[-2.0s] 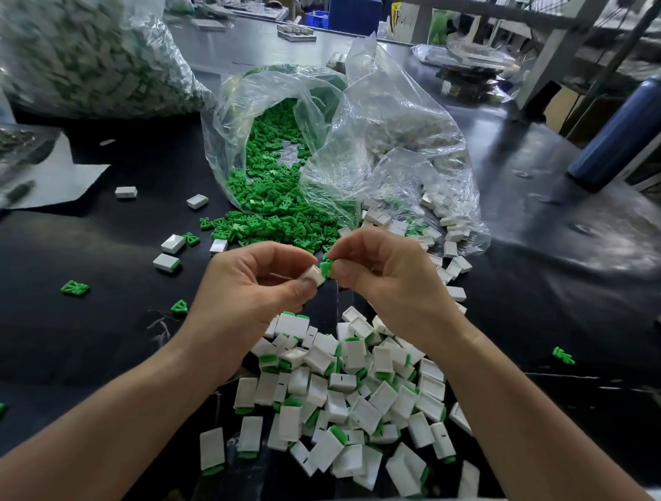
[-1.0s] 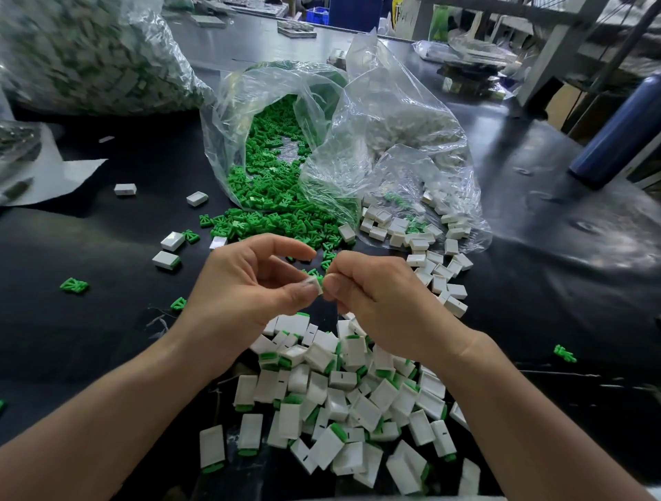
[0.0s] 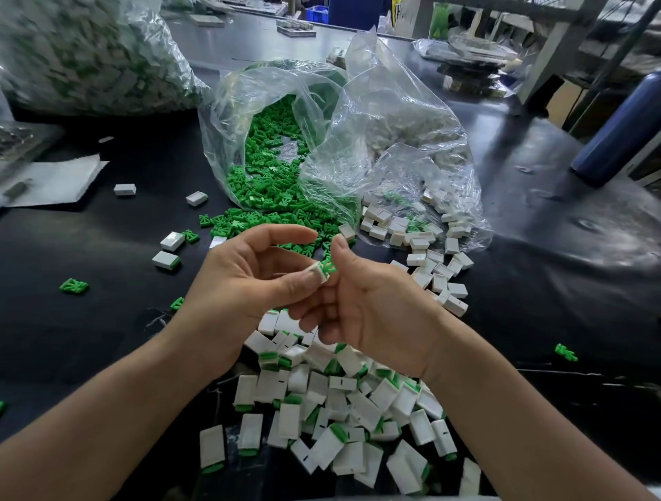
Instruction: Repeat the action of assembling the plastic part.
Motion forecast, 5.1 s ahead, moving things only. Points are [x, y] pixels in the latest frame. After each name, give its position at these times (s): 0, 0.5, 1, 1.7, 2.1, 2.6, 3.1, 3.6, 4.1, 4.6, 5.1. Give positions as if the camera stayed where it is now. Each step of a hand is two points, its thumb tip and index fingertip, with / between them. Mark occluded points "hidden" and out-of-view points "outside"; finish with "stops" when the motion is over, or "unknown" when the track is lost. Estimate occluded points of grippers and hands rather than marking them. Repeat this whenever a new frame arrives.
white plastic housing: [316, 273] [318, 277] [318, 277] [320, 274] [318, 278] [319, 281] [321, 283] [321, 290] [320, 288] [320, 285] [350, 393]
green plastic insert: [327, 267] [326, 275] [325, 275] [331, 269] [323, 275] [323, 274] [322, 273] [317, 281] [321, 276] [325, 271] [367, 390]
white plastic housing: [399, 268] [399, 268] [399, 268] [399, 268] [399, 268] [399, 268] [399, 268] [399, 268] [399, 268] [399, 268] [379, 265]
left hand: [321, 283]/[323, 240] [326, 289]/[325, 241] [325, 292]/[326, 236] [326, 290]/[328, 231] [336, 288]/[332, 227] [337, 287]/[330, 221] [317, 284]/[328, 236] [317, 289]/[328, 243] [313, 293]/[322, 237] [333, 289]/[321, 233] [320, 279]/[336, 256]
right hand: [330, 238]/[293, 306] [318, 245]/[311, 296] [317, 246]/[310, 297] [329, 230]/[309, 302] [317, 240]/[306, 300] [307, 249]/[272, 294] [313, 247]/[309, 300] [309, 257]/[315, 306] [301, 255]/[305, 293] [340, 228]/[312, 305] [381, 237]/[380, 243]

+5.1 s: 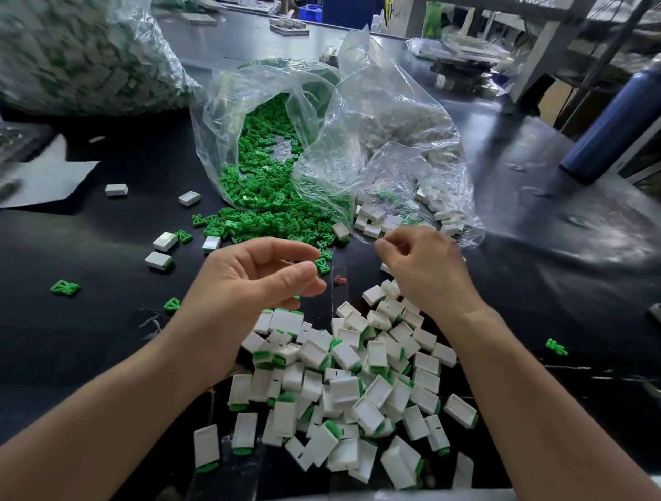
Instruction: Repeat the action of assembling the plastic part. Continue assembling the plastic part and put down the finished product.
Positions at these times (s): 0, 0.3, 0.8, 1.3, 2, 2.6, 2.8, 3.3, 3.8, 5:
white plastic housing: [372, 264] [363, 262] [351, 260] [298, 278] [301, 274] [304, 273] [305, 275] [306, 273] [306, 284] [311, 298]
green plastic insert: [322, 265] [322, 265] [322, 265] [322, 265] [334, 278] [319, 267] [320, 269] [320, 268] [313, 280] [319, 299]
left hand: [313, 276]/[329, 254] [304, 267]/[321, 255] [311, 279]/[309, 248] [307, 281]/[307, 247] [312, 285]/[310, 264] [310, 283]/[312, 266] [310, 285]/[312, 268] [313, 286]/[316, 262] [315, 294]/[314, 258] [319, 311]/[319, 260]
right hand: [374, 235]/[374, 241] [381, 251]/[387, 249] [344, 253]/[343, 246] [331, 255]/[317, 253] [333, 276]/[333, 271] [321, 261]/[316, 255] [321, 265]/[313, 259] [319, 263]/[315, 280] [312, 274]/[332, 294] [317, 295]/[334, 317]

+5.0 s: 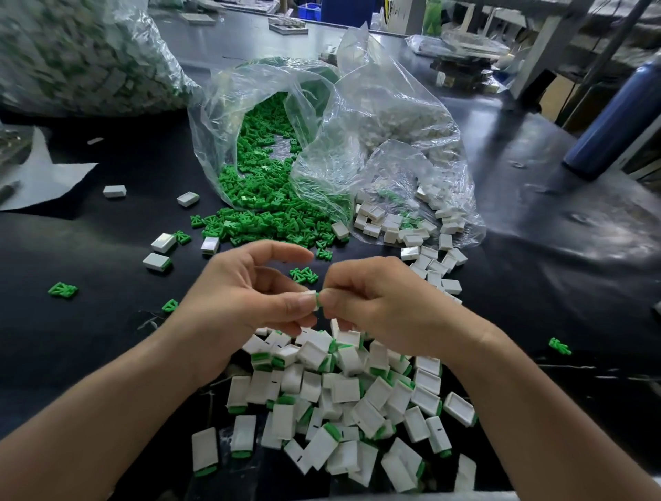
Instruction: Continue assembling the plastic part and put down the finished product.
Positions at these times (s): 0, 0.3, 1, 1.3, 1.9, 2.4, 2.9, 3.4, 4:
white plastic housing: [310, 299] [304, 293] [306, 304] [310, 277] [306, 275] [314, 283] [310, 289] hidden hidden
green plastic insert: [317, 300] [312, 293] [320, 282] [324, 276] [314, 270] [315, 273] hidden hidden hidden
left hand: [318, 312]/[318, 260] [314, 304]/[316, 247] [323, 319]/[327, 255] [317, 290]/[322, 245] [318, 288]/[329, 237] [311, 283]/[326, 243] [308, 285]/[325, 250] [313, 283]/[318, 231] [310, 287]/[318, 227]
right hand: [316, 295]/[334, 318] [311, 292]/[328, 312] [311, 304]/[324, 316] [322, 256]/[324, 297] [304, 242]/[296, 309] [305, 241]/[292, 308] [299, 250]/[301, 307] [298, 247]/[302, 293] [297, 247]/[301, 292]

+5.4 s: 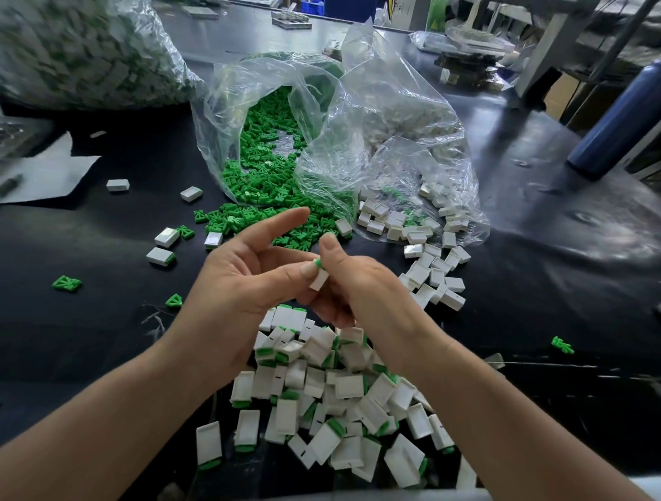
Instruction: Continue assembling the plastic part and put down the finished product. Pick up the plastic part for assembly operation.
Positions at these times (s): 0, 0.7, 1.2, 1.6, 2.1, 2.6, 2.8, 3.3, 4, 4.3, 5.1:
white plastic housing: [319, 279] [338, 371] stops
green plastic insert: [318, 263] [333, 358] stops
white plastic housing: hidden hidden hidden [392, 265] [328, 291] [298, 264] [304, 267] [300, 273] [311, 268] [311, 274] [310, 276]
green plastic insert: hidden hidden hidden hidden hidden [312, 271] [318, 275] [322, 270] [329, 261] [325, 266] [319, 271]
left hand: [314, 273]/[317, 212] [318, 276]/[326, 254] [312, 267]/[322, 252] [312, 270]/[322, 251] [334, 297]/[334, 256] [303, 270]/[306, 253] [306, 276]/[312, 258] [312, 273]/[323, 264] [320, 279]/[322, 251] [322, 287]/[328, 261] [322, 281]/[322, 251]
right hand: [314, 230]/[298, 302] [404, 219]/[405, 239] [382, 276]/[374, 264] [390, 251]/[376, 258] [320, 285]/[327, 278] [328, 263]/[308, 239] [317, 273]/[300, 253] [330, 266]/[326, 258] [325, 255]/[323, 249] [321, 259]/[314, 253] [317, 260]/[329, 289]

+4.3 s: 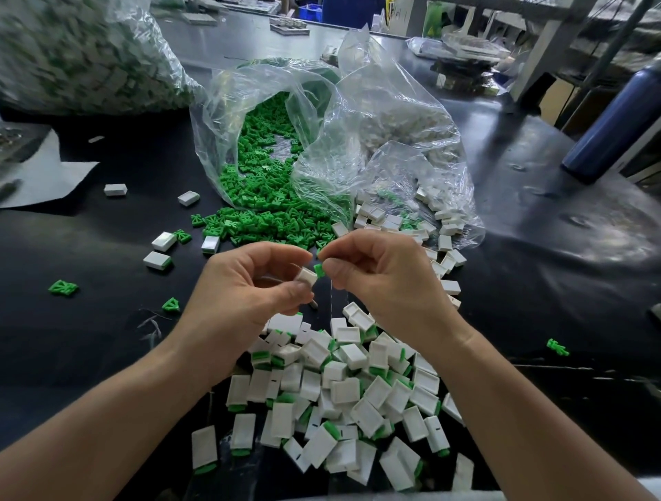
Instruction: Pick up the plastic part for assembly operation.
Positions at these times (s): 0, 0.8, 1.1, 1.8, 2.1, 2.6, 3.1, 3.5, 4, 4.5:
white plastic housing: [306, 278] [305, 280] [306, 283] [305, 304] [314, 280] [313, 277] [311, 271] [311, 282] [312, 289] hidden
left hand: [317, 290]/[323, 265] [317, 285]/[317, 255] [313, 291]/[316, 254] [318, 314]/[329, 264] [320, 291]/[321, 244] [317, 291]/[321, 241] [320, 273]/[322, 233] [307, 279]/[318, 238] [308, 283]/[323, 237] [306, 288]/[305, 221]
right hand: [316, 263]/[310, 256] [313, 263]/[325, 292] [312, 272]/[323, 297] [315, 296]/[317, 309] [319, 242]/[331, 295] [315, 234]/[298, 293] [320, 228]/[295, 291] [302, 248]/[298, 296] [304, 248]/[301, 312] [295, 255]/[280, 280]

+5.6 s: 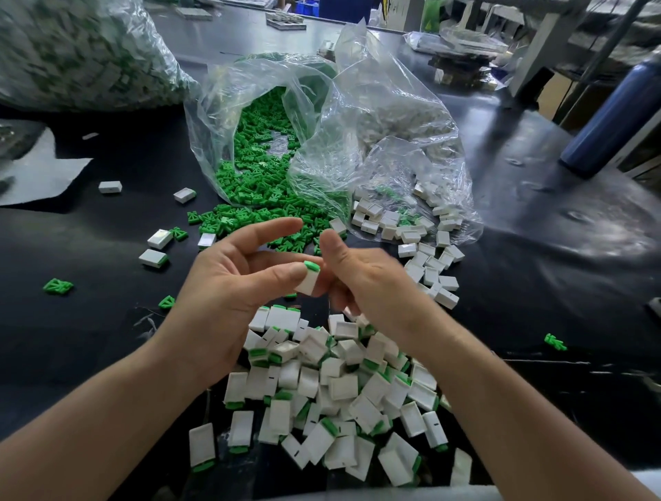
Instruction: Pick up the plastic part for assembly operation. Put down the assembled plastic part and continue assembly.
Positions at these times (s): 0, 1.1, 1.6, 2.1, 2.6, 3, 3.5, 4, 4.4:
white plastic housing: [308, 280] [325, 384] stops
green plastic insert: [312, 265] [331, 368] stops
white plastic housing: hidden [319, 284] [281, 257] [286, 264] [296, 271] [299, 270] [302, 271] [303, 277] [300, 286]
green plastic insert: hidden hidden [295, 272] [333, 285] [331, 258] [315, 262] [312, 268] [310, 274] [309, 287]
left hand: [303, 273]/[306, 224] [317, 296]/[314, 249] [286, 251]/[275, 220] [306, 284]/[303, 249] [306, 281]/[306, 257] [309, 277]/[311, 260] [310, 281]/[313, 258] [312, 285]/[311, 253] [316, 299]/[317, 246]
right hand: [323, 233]/[310, 298] [308, 271]/[319, 261] [303, 281]/[281, 237] [318, 284]/[307, 268] [331, 245]/[323, 240] [317, 257]/[306, 250] [311, 263]/[304, 265] [309, 267]/[319, 290] [309, 279]/[325, 294]

